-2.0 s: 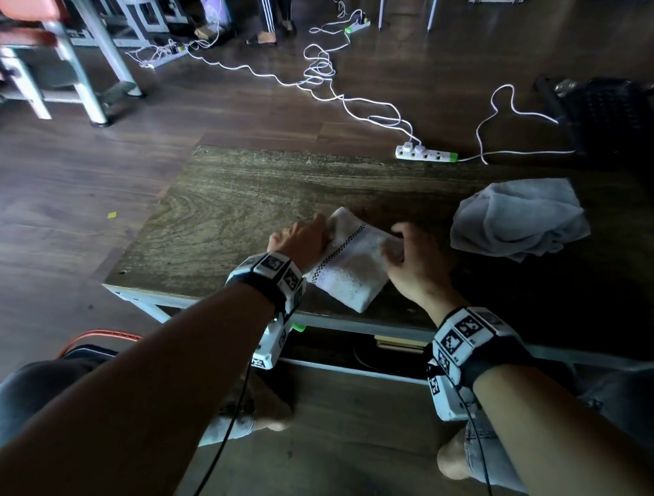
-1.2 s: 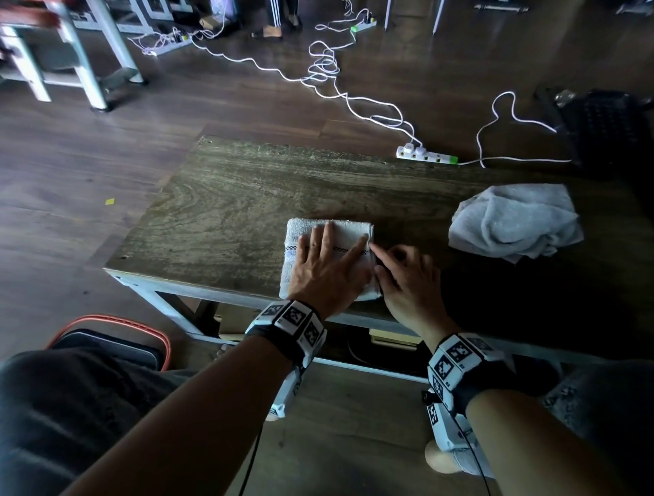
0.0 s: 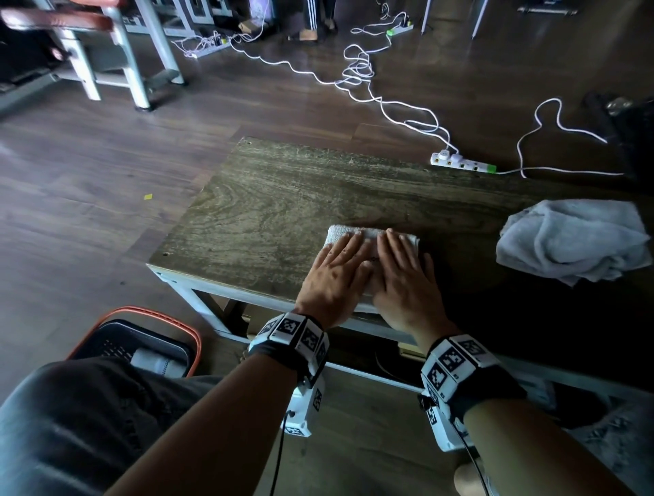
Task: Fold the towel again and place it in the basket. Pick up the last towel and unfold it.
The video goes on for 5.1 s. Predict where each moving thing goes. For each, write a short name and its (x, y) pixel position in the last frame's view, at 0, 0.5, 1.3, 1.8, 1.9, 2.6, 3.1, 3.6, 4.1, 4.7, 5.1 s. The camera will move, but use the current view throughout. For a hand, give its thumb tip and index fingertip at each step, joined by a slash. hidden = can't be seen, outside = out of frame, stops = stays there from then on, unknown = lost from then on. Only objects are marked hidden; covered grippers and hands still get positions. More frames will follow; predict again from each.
white towel with checkered stripe: (370, 266) (368, 267) (351, 284) (201, 269) (151, 273) (83, 416) (125, 384) (123, 385) (132, 376) stops
left hand: (367, 264)/(370, 240) (361, 263)/(367, 237) (340, 265)/(328, 268) (141, 264)/(130, 256) (91, 266)/(61, 260) (57, 435)/(67, 429) (115, 395)/(121, 392) (103, 402)/(106, 404) (61, 351)/(67, 352) (207, 242)/(216, 251) (377, 268)/(378, 275)
right hand: (372, 269)/(382, 236) (389, 271)/(408, 242) (391, 264)/(398, 272) (248, 263)/(268, 220) (206, 252)/(228, 206) (98, 382)/(91, 385) (129, 370)/(137, 360) (135, 370)/(135, 362) (78, 327)/(84, 317) (237, 222)/(238, 224) (438, 260)/(434, 271)

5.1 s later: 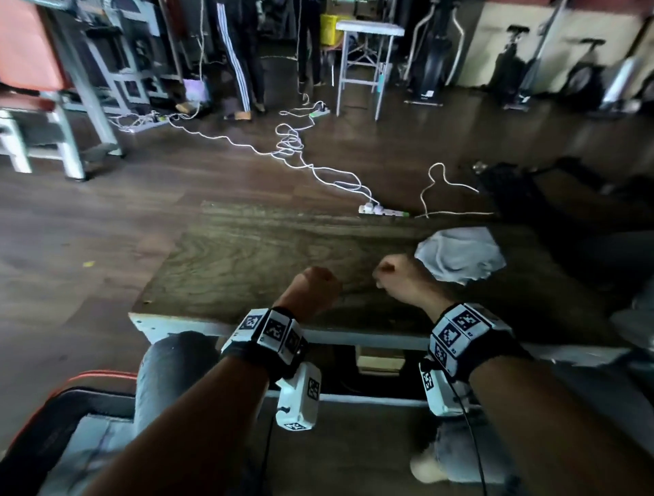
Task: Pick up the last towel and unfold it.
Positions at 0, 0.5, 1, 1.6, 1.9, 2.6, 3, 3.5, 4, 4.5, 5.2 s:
white towel with checkered stripe: (461, 254) (465, 248) (457, 259) (384, 256) (387, 271) (406, 271) (395, 246) (380, 264) (392, 282) (394, 281) (393, 275)
left hand: (336, 284)/(337, 290) (406, 288)/(404, 287) (389, 284)/(386, 284) (366, 228)/(360, 235) (367, 239)/(359, 228) (395, 228)/(390, 221) (324, 196)/(326, 196) (355, 236)/(343, 239) (384, 241)/(379, 247) (389, 250)/(374, 255) (336, 241)/(333, 251)
right hand: (376, 273)/(374, 281) (434, 291)/(438, 259) (389, 274)/(388, 274) (410, 246)/(406, 237) (394, 232)/(397, 235) (418, 233)/(416, 225) (464, 202)/(462, 195) (416, 215)/(412, 213) (380, 253)/(380, 241) (394, 247)/(391, 240) (448, 255)/(443, 259)

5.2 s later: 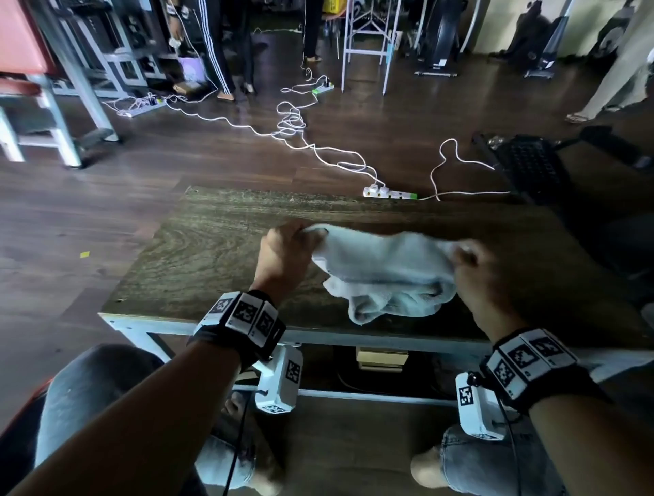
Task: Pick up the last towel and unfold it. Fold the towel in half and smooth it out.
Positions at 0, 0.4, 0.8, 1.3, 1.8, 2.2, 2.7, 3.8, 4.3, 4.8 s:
white towel with checkered stripe: (384, 271) (390, 297) (378, 202) (368, 160) (356, 164) (349, 215) (352, 256) (349, 275) (347, 281) (354, 272)
left hand: (319, 232)/(316, 243) (373, 308)/(366, 297) (370, 199)/(362, 199) (317, 133)/(314, 140) (301, 141)/(296, 149) (279, 216)/(269, 227) (253, 223)/(241, 248) (286, 206)/(281, 209) (299, 220)/(294, 215) (347, 230)/(351, 217)
right hand: (453, 245)/(447, 249) (430, 288)/(427, 300) (400, 197)/(399, 208) (432, 140)/(428, 143) (424, 156)/(422, 158) (421, 235)/(423, 244) (456, 246)/(451, 251) (419, 213)/(421, 225) (400, 228)/(397, 225) (365, 238)/(366, 230)

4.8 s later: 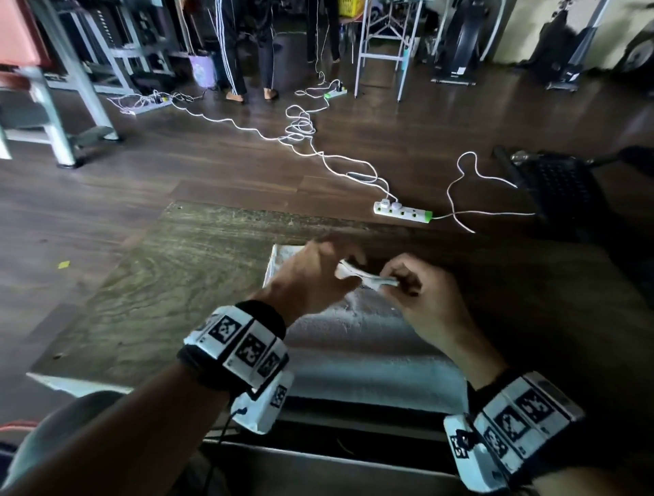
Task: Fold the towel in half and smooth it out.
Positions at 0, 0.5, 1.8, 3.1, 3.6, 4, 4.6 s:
left hand: (356, 279)/(362, 262) (358, 273)/(354, 267) (368, 265)/(371, 258) (367, 267)/(371, 267) (381, 279)/(372, 266) (366, 281)/(364, 274) (264, 281)/(264, 273)
right hand: (379, 291)/(382, 282) (363, 275)/(361, 259) (386, 261)/(392, 251) (375, 263)/(376, 265) (387, 258)/(385, 258) (410, 246)/(407, 242) (448, 255)/(445, 255)

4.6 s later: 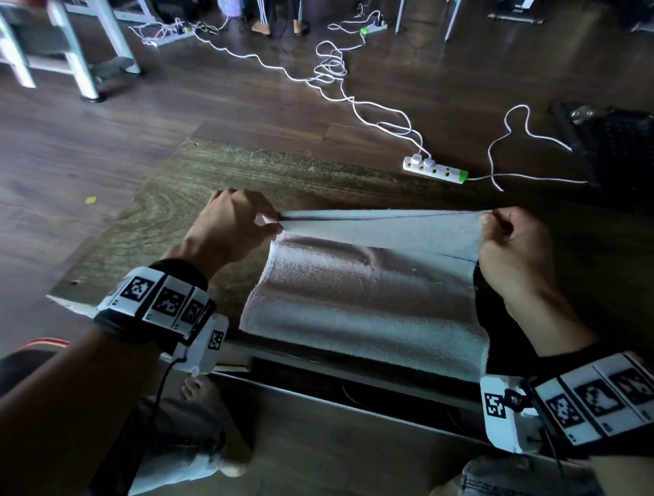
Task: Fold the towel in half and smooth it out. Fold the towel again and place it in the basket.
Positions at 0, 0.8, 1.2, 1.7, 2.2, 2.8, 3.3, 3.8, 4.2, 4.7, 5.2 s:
white towel with checkered stripe: (370, 286) (373, 288) (395, 241) (451, 51) (363, 333) (352, 303) (351, 292) (350, 295) (391, 200) (369, 296) (368, 302)
left hand: (277, 225)/(278, 218) (274, 219)/(283, 221) (272, 103)/(283, 104) outside (239, 285)/(239, 302) (246, 255)/(246, 260) (261, 243)/(260, 245) (264, 245)/(256, 244) (258, 197)/(250, 186) (261, 302)/(237, 316) (252, 308)/(248, 298)
right hand: (487, 213)/(483, 212) (499, 213)/(493, 214) (580, 135)/(560, 146) outside (507, 335)/(501, 347) (462, 256)/(460, 261) (442, 255)/(443, 259) (446, 258)/(446, 256) (530, 240)/(539, 232) (480, 334)/(484, 349) (481, 346)/(494, 344)

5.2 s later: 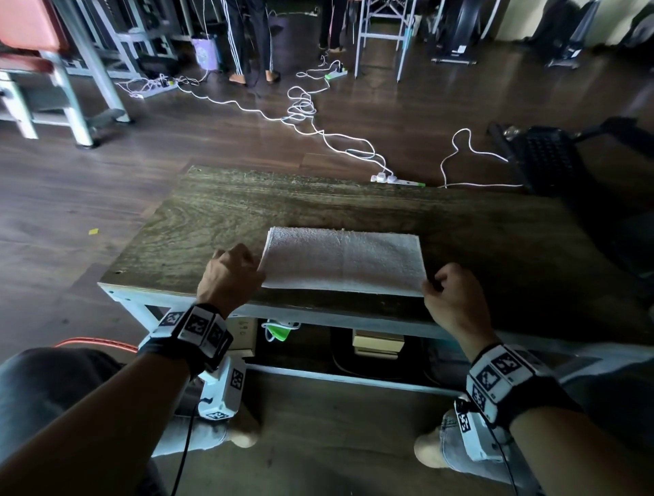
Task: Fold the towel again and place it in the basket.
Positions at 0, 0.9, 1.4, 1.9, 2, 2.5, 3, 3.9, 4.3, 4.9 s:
white towel with checkered stripe: (343, 261) (342, 267) (343, 267) (341, 267) (342, 267) (341, 267) (329, 275) (335, 268) (342, 263) (347, 260)
left hand: (261, 274)/(256, 268) (339, 261)/(338, 239) (339, 263)/(328, 236) (328, 262)/(314, 236) (327, 262)/(313, 236) (325, 262)/(303, 236) (294, 284)/(276, 275) (291, 256)/(301, 261) (309, 245)/(301, 263) (318, 238)/(310, 249)
right hand: (424, 282)/(433, 281) (340, 269)/(341, 247) (349, 265)/(363, 240) (364, 261)/(390, 241) (368, 260)/(395, 241) (353, 292)/(354, 271) (342, 330)/(335, 282) (353, 269)/(354, 287) (364, 259)/(363, 266) (373, 249)/(380, 261)

